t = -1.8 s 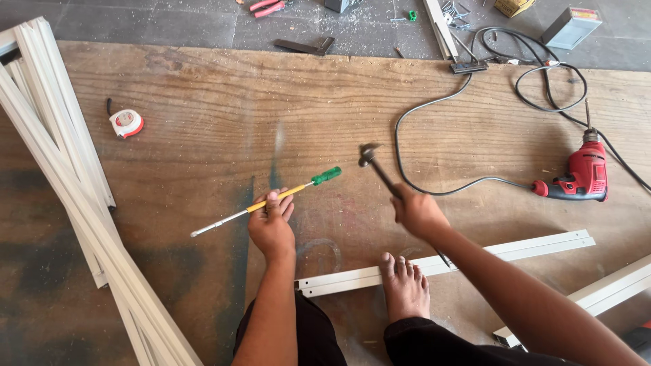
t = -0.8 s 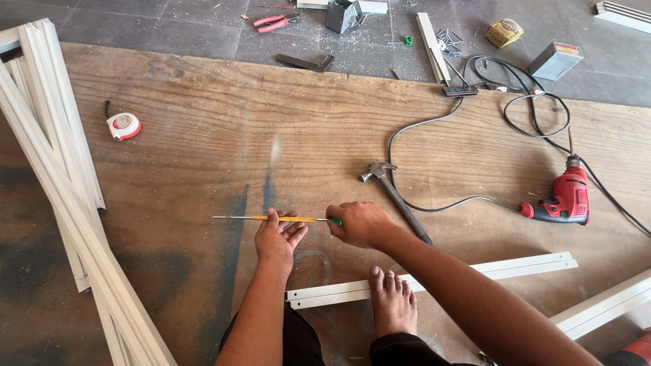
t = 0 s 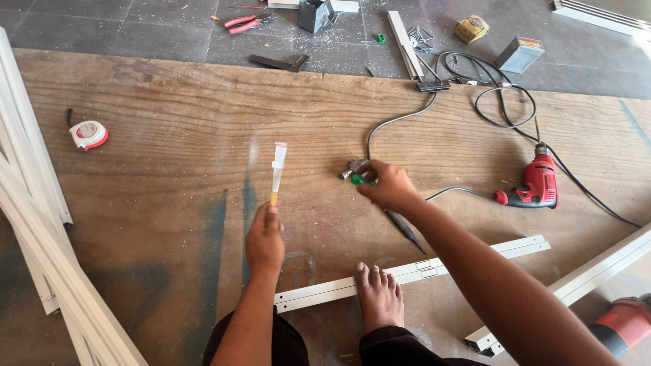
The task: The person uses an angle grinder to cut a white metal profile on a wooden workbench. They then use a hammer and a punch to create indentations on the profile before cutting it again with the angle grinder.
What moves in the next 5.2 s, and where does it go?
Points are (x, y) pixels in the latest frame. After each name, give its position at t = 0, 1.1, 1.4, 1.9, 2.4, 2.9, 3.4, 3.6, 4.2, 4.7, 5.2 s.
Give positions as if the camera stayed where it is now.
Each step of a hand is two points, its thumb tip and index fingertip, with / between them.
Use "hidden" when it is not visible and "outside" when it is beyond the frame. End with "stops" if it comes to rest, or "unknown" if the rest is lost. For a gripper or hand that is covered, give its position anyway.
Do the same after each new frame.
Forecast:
claw hammer: (387, 208) (387, 208) (387, 208) (387, 208) (387, 208) (387, 208) (387, 208) (403, 198) (388, 209) (469, 218) outside
green-handled chisel with yellow shaft: (276, 188) (310, 210) (306, 211) (306, 213) (309, 221) (315, 222) (285, 204) (251, 224) (241, 230) (322, 200) (478, 218)
left hand: (272, 208)/(278, 206) (300, 219)/(298, 215) (298, 220)/(296, 215) (299, 220)/(297, 215) (306, 226)/(305, 219) (311, 228)/(310, 221) (286, 214)/(282, 209) (270, 217)/(267, 213) (242, 210)/(238, 202) (316, 173)/(318, 174) (505, 198)/(497, 205)
right hand: (359, 187)/(359, 173) (362, 185)/(354, 175) (362, 189)/(354, 180) (359, 189)/(353, 179) (355, 210)/(349, 204) (351, 196)/(351, 198) (373, 190)/(384, 186) (377, 219)/(389, 201) (387, 225)/(400, 210) (405, 217)/(411, 215) (581, 241)/(565, 248)

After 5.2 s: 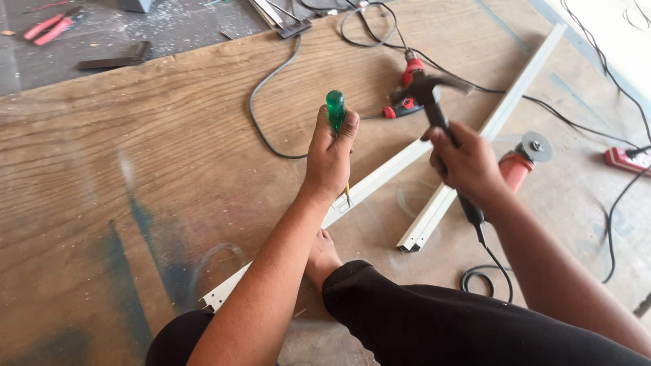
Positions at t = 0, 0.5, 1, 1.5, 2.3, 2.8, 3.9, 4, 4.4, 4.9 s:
claw hammer: (441, 124) (453, 149) (461, 145) (500, 122) (505, 108) (514, 82) (532, 63) (525, 65) (514, 65) (555, 15)
green-handled chisel with yellow shaft: (340, 142) (358, 131) (364, 130) (370, 132) (369, 134) (375, 145) (371, 136) (369, 136) (369, 134) (370, 140)
left hand: (353, 114)/(352, 123) (374, 120)/(373, 124) (379, 122)/(380, 123) (387, 128)/(379, 129) (385, 130)/(378, 128) (390, 139)/(387, 143) (388, 132)/(380, 135) (385, 131)/(380, 129) (386, 130)/(379, 131) (387, 135)/(378, 141)
right hand: (430, 128)/(424, 140) (430, 158)/(430, 170) (428, 156)/(428, 170) (476, 140)/(472, 149) (475, 127)/(474, 137) (482, 112)/(485, 125) (523, 84)/(520, 117) (514, 87)/(516, 120) (506, 92)/(505, 118) (537, 36)/(528, 77)

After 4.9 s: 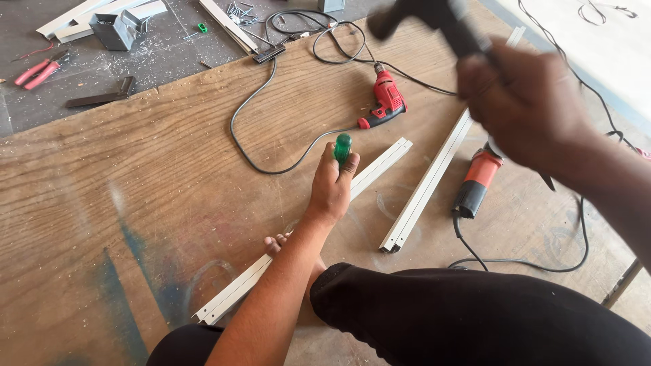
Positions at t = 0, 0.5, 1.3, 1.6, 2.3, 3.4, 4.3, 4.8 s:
claw hammer: (468, 43) (474, 51) (402, 132) (513, 53) (465, 74) (494, 47) (478, 78) (436, 118)
right hand: (461, 59)/(464, 93) (473, 78)/(477, 105) (407, 146)/(427, 158) (503, 67)/(471, 74) (463, 96)/(475, 120) (479, 57)/(466, 97) (464, 114)/(452, 124) (439, 133)/(454, 159)

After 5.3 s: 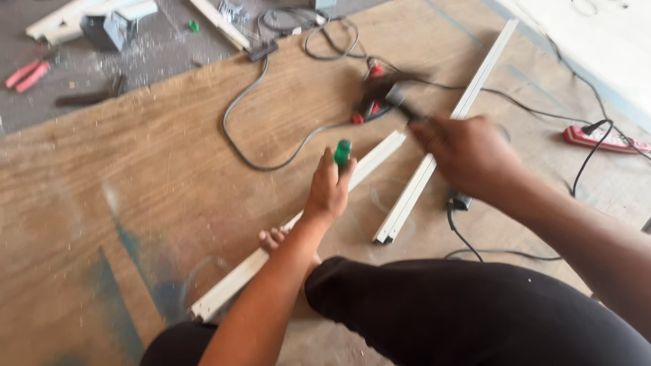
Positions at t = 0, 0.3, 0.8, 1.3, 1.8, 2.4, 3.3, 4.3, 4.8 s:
claw hammer: (407, 109) (423, 96) (411, 98) (395, 112) (401, 89) (384, 91) (384, 90) (414, 54) (461, 49)
green-handled chisel with yellow shaft: (341, 163) (331, 152) (329, 156) (331, 164) (316, 161) (331, 155) (317, 136) (329, 149) (335, 146)
left hand: (353, 153)/(340, 145) (344, 147)/(338, 149) (342, 149)/(337, 152) (343, 157)/(338, 156) (329, 154)/(327, 158) (343, 151)/(338, 153) (330, 128)/(326, 136) (343, 143)/(337, 144) (346, 142)/(338, 143)
right hand: (410, 123)/(423, 134) (425, 113)/(441, 141) (414, 116)/(433, 143) (394, 125)/(409, 133) (404, 110)/(427, 132) (385, 110)/(409, 125) (384, 106)/(404, 127) (420, 80)/(427, 111) (448, 96)/(449, 105)

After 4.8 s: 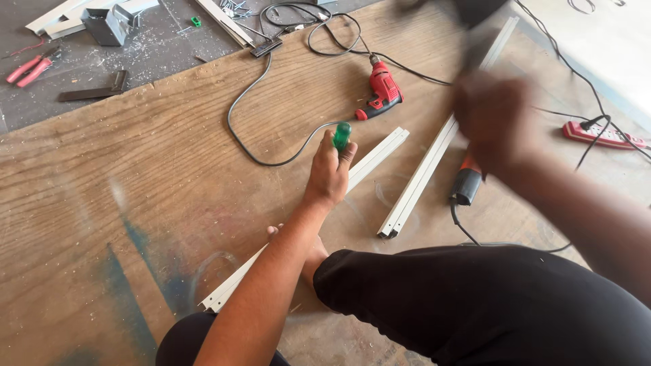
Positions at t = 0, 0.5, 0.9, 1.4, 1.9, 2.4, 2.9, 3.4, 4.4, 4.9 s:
claw hammer: (472, 51) (394, 120) (391, 121) (397, 103) (421, 81) (512, 55) (507, 87) (429, 109) (342, 133) (377, 119)
green-handled chisel with yellow shaft: (341, 145) (341, 148) (338, 147) (334, 160) (334, 144) (365, 126) (325, 19) (299, 158) (297, 173) (299, 174)
left hand: (352, 141)/(344, 142) (353, 143)/(344, 144) (350, 144)/(343, 139) (346, 149)/(325, 138) (345, 143)/(339, 146) (379, 130)/(373, 123) (343, 10)/(347, 33) (304, 136)/(308, 150) (312, 159)/(316, 170) (320, 161)/(322, 173)
right hand: (458, 97)/(457, 106) (421, 129)/(421, 131) (410, 124)/(413, 134) (409, 115)/(414, 128) (417, 90)/(437, 134) (501, 53)/(493, 105) (499, 73)/(482, 123) (423, 114)/(426, 156) (343, 152)/(355, 147) (341, 143)/(348, 130)

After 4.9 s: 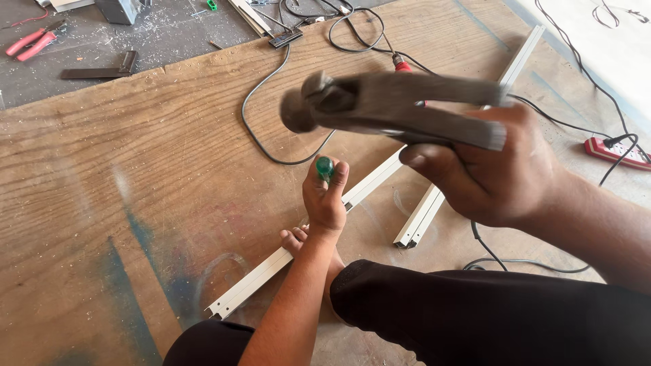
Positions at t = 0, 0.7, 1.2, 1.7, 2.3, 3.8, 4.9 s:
claw hammer: (412, 122) (396, 108) (444, 135) (464, 227) (444, 233) stops
green-handled chisel with yellow shaft: (325, 177) (341, 156) (368, 187) (433, 232) stops
short white metal profile: (333, 212) (333, 212) (333, 212) (323, 205) (371, 46) (298, 55) (225, 206)
left hand: (341, 162)/(342, 173) (359, 147)/(355, 154) (362, 126)/(362, 136) (317, 210)/(315, 205) (347, 86)/(310, 63) (298, 143)/(263, 124) (259, 235)/(263, 240)
right hand: (389, 151)/(391, 135) (396, 134)/(414, 148) (435, 133)/(448, 152) (444, 233)/(454, 247) (364, 44)/outside (285, 39)/outside (281, 215)/(268, 208)

